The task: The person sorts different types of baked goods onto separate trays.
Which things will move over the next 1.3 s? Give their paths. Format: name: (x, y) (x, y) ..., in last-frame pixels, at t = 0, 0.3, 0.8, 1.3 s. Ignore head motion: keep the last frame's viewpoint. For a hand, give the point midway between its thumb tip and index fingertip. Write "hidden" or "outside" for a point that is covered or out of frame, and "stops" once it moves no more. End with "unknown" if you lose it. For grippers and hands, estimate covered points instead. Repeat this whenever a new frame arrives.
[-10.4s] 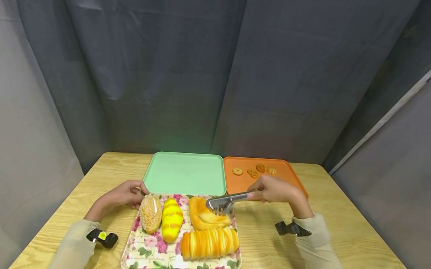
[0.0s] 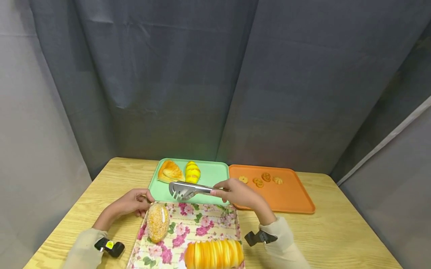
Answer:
metal tongs: (197, 190) (190, 199) (184, 213) (180, 217)
right hand: (217, 193) (210, 199) (204, 209) (202, 220)

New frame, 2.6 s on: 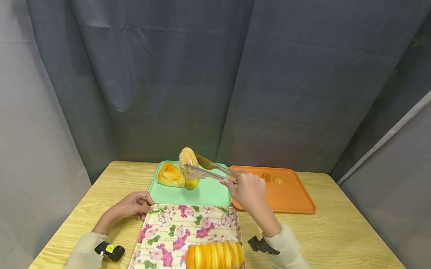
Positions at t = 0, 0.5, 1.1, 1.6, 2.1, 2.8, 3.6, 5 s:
metal tongs: (212, 170) (223, 166) (225, 172) (225, 174) (227, 174) (232, 172) (223, 190) (240, 238)
oval seeded bun: (189, 164) (203, 160) (204, 170) (206, 173) stops
right hand: (230, 175) (240, 170) (242, 180) (242, 182) (242, 180) (245, 176) (240, 191) (261, 234)

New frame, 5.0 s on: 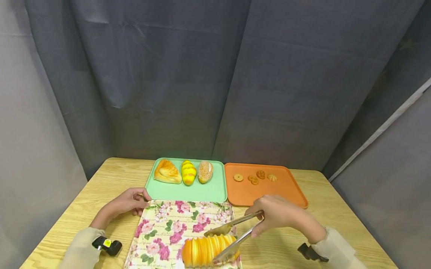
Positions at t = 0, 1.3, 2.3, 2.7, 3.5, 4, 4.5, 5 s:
metal tongs: (236, 232) (230, 193) (217, 181) (218, 181) (220, 180) (220, 180) (220, 181) (227, 183)
long ridged bread loaf: (210, 250) (202, 200) (196, 189) stops
right hand: (255, 227) (247, 188) (233, 176) (233, 177) (233, 175) (233, 175) (235, 176) (241, 180)

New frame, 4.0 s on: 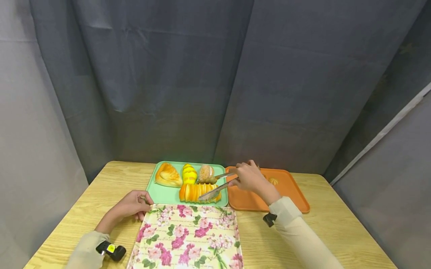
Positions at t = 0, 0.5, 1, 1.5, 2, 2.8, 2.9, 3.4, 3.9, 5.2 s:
metal tongs: (221, 183) (221, 185) (228, 186) (243, 187) (256, 186) (268, 206) (268, 209) (265, 219) (265, 221) (263, 221)
right hand: (234, 178) (236, 180) (242, 184) (257, 184) (272, 183) (281, 202) (282, 205) (283, 215) (283, 219) (278, 219)

